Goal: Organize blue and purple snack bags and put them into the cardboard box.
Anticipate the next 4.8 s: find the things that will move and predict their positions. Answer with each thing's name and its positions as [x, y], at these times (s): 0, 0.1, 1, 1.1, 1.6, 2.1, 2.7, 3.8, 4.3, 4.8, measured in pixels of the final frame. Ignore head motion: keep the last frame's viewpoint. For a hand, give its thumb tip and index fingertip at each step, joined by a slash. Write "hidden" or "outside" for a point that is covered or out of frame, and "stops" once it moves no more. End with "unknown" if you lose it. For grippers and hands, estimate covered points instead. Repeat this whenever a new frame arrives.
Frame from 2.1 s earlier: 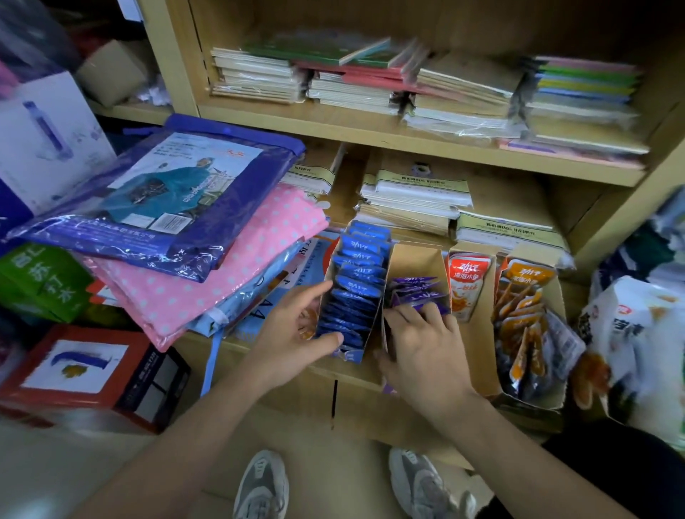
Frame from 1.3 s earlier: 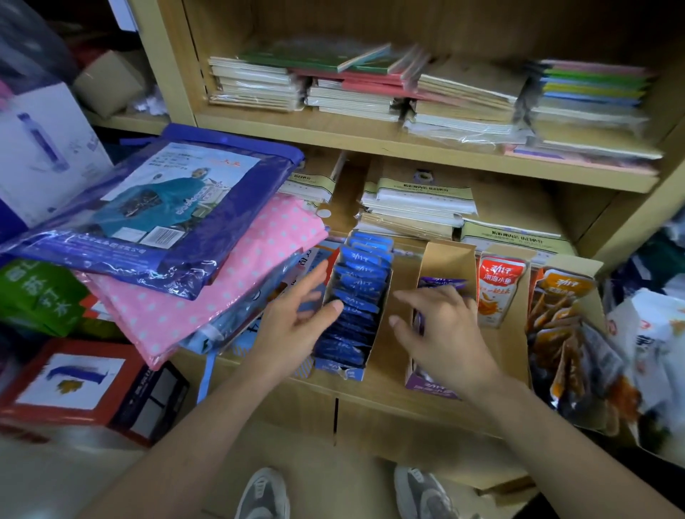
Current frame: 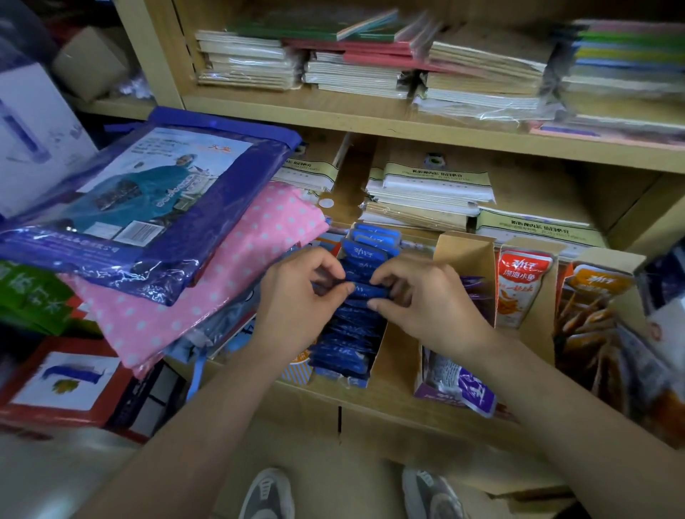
left hand: [350, 284]/[340, 277] [349, 286]/[338, 278] [338, 308]/[329, 312] [337, 314]/[330, 316] [339, 313]/[338, 305] [327, 301]/[331, 296] [330, 336]/[343, 312] [365, 355]/[372, 284] [350, 303]/[320, 250] [354, 298]/[346, 252]
right hand: [370, 303]/[373, 284] [377, 291]/[380, 286] [381, 300]/[375, 285] [376, 321]/[371, 299] [377, 307]/[375, 301] [360, 332]/[357, 296] [367, 306]/[368, 302] [385, 291]/[376, 275] [366, 295]/[367, 234] [387, 277]/[386, 279]

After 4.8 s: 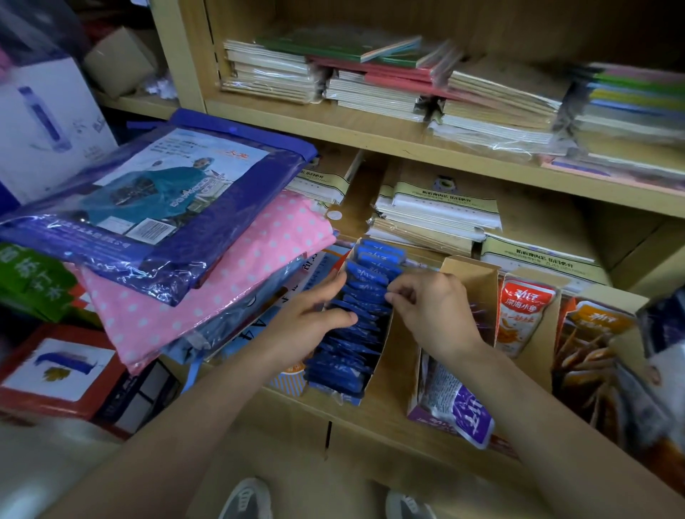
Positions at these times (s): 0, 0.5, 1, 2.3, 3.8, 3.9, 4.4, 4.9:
left hand: [355, 314]/[351, 267] [335, 285]/[340, 276] [348, 267]/[352, 250] [343, 285]/[342, 283] [314, 328]/[325, 316] [319, 322]/[326, 315] [320, 316]/[327, 307] [313, 341]/[313, 333]
right hand: [389, 295]/[388, 297] [394, 290]/[390, 288] [406, 278]/[406, 269] [390, 289]/[389, 291] [378, 349]/[378, 349] [377, 346]/[378, 348] [379, 341]/[380, 331] [383, 360]/[383, 354]

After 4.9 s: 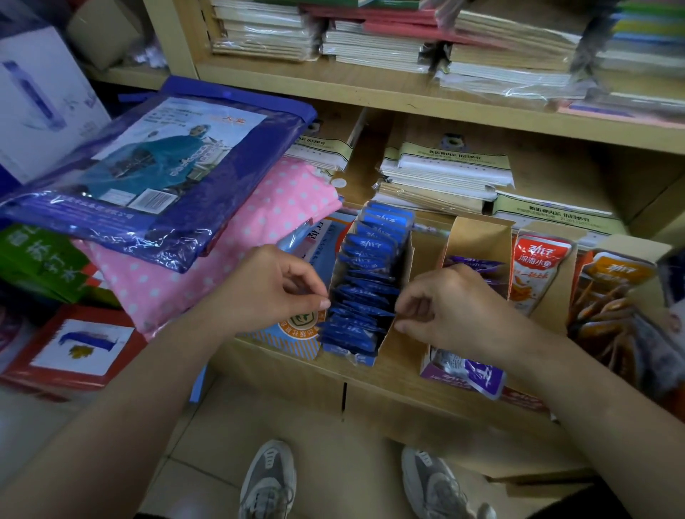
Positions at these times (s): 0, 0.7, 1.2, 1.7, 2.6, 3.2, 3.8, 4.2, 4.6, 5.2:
left hand: [324, 305]/[324, 297] [319, 295]/[326, 281] [330, 309]/[332, 281] [328, 339]/[330, 327] [392, 333]/[356, 251] [359, 281]/[340, 249] [402, 299]/[384, 238] [405, 260]/[389, 208] [410, 258]/[402, 210] [438, 326]/[455, 305]
right hand: [395, 320]/[395, 314] [382, 308]/[378, 306] [384, 334]/[381, 304] [377, 327]/[375, 327] [400, 315]/[388, 261] [386, 334]/[380, 280] [396, 345]/[392, 282] [395, 346]/[394, 295] [448, 297]/[434, 267] [482, 272]/[478, 256]

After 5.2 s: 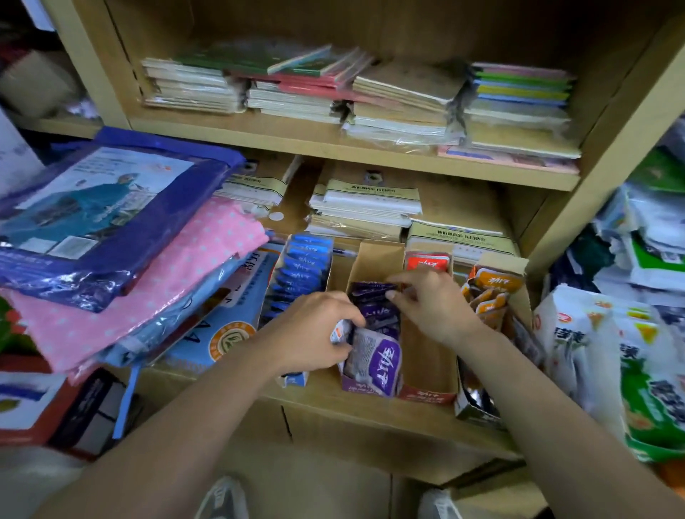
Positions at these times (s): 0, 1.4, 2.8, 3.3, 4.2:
purple and white snack bag: hidden [382, 273] [384, 270] [394, 237] [371, 280]
left hand: [350, 342]/[366, 321] [338, 296]/[345, 287] [367, 308]/[365, 309] [357, 336]/[360, 299] [354, 302]/[352, 282]
right hand: [388, 291]/[386, 277] [427, 266]/[426, 264] [399, 250]/[387, 250] [433, 232]/[438, 221] [384, 280]/[375, 257]

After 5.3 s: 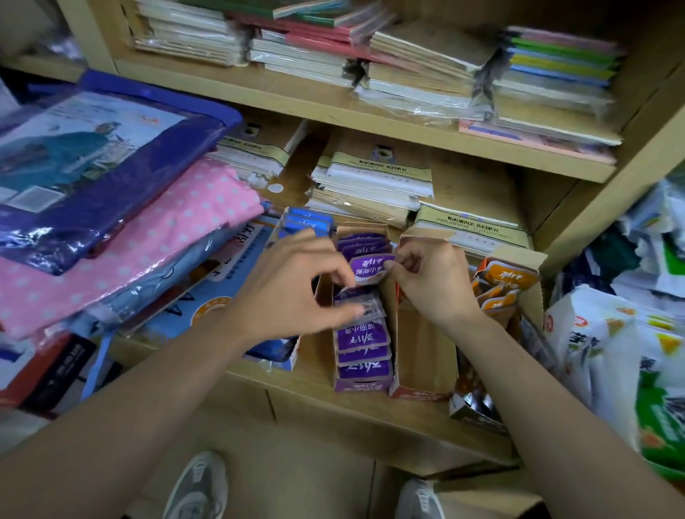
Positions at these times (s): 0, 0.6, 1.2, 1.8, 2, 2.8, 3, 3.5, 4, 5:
purple and white snack bag: [368, 270] [363, 266] [386, 240] [400, 301] [420, 275] [366, 287] [365, 286] hidden hidden hidden
left hand: [362, 303]/[351, 280] [346, 250]/[346, 254] [321, 239]/[327, 240] [354, 340]/[342, 306] [345, 301]/[345, 300] [358, 387]/[358, 339] [338, 300]/[335, 299] [359, 367]/[355, 329] [363, 295]/[342, 298] [366, 357]/[355, 325]
right hand: [388, 259]/[396, 265] [397, 261]/[392, 249] [418, 254]/[410, 240] [417, 297]/[408, 289] [445, 269]/[440, 262] [386, 280]/[392, 275] [386, 282]/[385, 274] [382, 283]/[388, 276] stops

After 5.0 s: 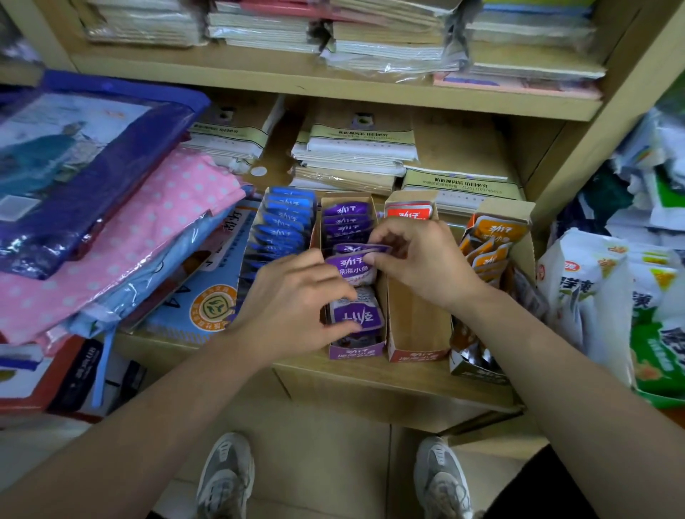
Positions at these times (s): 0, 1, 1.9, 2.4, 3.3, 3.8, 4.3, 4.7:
cardboard box of purple snack bags: [352, 277] [352, 277] [352, 277] [352, 277] [339, 308] [338, 323] [338, 323] [338, 315]
left hand: [361, 325]/[347, 295] [335, 247]/[330, 233] [339, 312]/[341, 306] [341, 276]/[333, 275] [337, 397]/[328, 397] [340, 384]/[325, 385] [323, 332]/[311, 328] [333, 417]/[327, 414]
right hand: [366, 255]/[370, 245] [363, 260]/[365, 240] [367, 268]/[364, 261] [359, 264]/[362, 255] [356, 330]/[361, 322] [370, 355]/[364, 347] [357, 330]/[357, 318] [353, 335]/[357, 325]

